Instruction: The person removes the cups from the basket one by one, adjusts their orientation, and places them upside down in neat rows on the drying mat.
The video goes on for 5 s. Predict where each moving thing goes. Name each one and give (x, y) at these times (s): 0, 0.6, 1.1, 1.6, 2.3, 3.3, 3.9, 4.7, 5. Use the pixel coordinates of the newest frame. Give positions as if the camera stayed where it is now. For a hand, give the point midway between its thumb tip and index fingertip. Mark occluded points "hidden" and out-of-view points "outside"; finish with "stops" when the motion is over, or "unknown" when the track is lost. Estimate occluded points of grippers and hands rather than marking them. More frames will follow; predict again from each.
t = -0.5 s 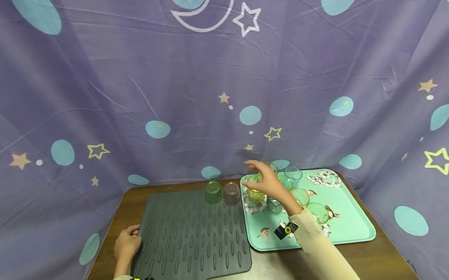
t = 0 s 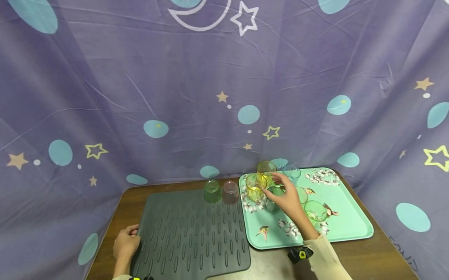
right hand: (262, 182) (273, 197) (276, 202) (275, 203) (272, 201) (269, 199) (268, 202) (266, 203) (264, 204)

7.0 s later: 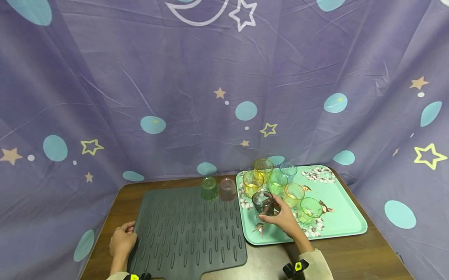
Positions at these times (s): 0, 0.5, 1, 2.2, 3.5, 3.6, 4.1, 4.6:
dark gray transparent cup: (264, 204) (263, 203) (262, 202) (241, 184) (209, 176) (207, 177) (196, 177) (188, 179)
right hand: (257, 205) (259, 205) (259, 203) (235, 186) (202, 177) (201, 178) (190, 178) (183, 179)

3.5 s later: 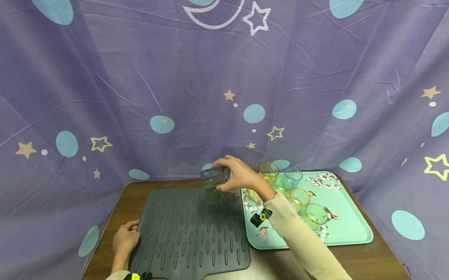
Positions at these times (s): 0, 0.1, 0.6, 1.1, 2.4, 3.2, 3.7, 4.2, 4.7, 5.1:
dark gray transparent cup: (216, 177) (213, 178) (203, 178) (194, 180) (193, 189) (191, 194) stops
right hand: (209, 178) (207, 178) (197, 179) (189, 180) (185, 188) (184, 193) (183, 194) (182, 193) (180, 194) (178, 190)

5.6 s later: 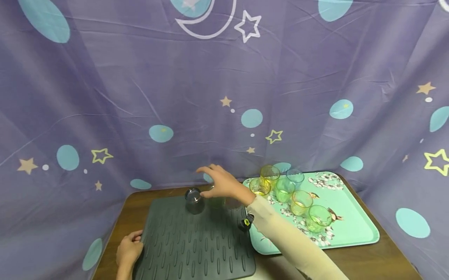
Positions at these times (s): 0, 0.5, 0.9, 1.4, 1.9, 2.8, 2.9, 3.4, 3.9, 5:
right hand: (193, 183) (226, 173) (249, 175) (263, 183) (264, 192) (258, 192) (258, 192) (257, 191) stops

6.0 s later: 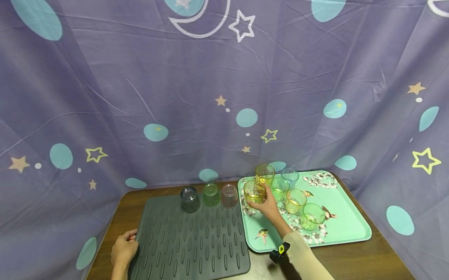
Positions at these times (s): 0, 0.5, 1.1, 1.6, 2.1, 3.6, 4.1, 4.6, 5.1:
yellow transparent cup: (255, 192) (257, 191) (256, 189) (251, 191) (247, 192) (228, 205) (224, 209) (223, 211) (223, 213)
right hand: (249, 192) (251, 191) (252, 189) (248, 191) (240, 194) (221, 206) (219, 210) stops

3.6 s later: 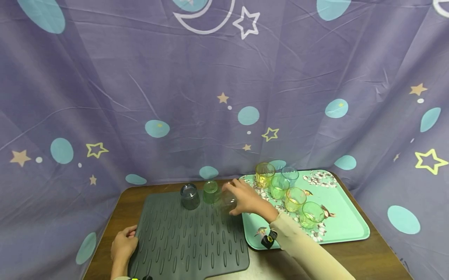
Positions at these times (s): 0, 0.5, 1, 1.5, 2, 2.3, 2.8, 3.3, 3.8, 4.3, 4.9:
yellow transparent cup: (229, 202) (225, 206) (223, 209) stops
right hand: (221, 203) (219, 207) (218, 208) (217, 209) (215, 211) (215, 211) (213, 211) (214, 212) (209, 210) (225, 192) (264, 181)

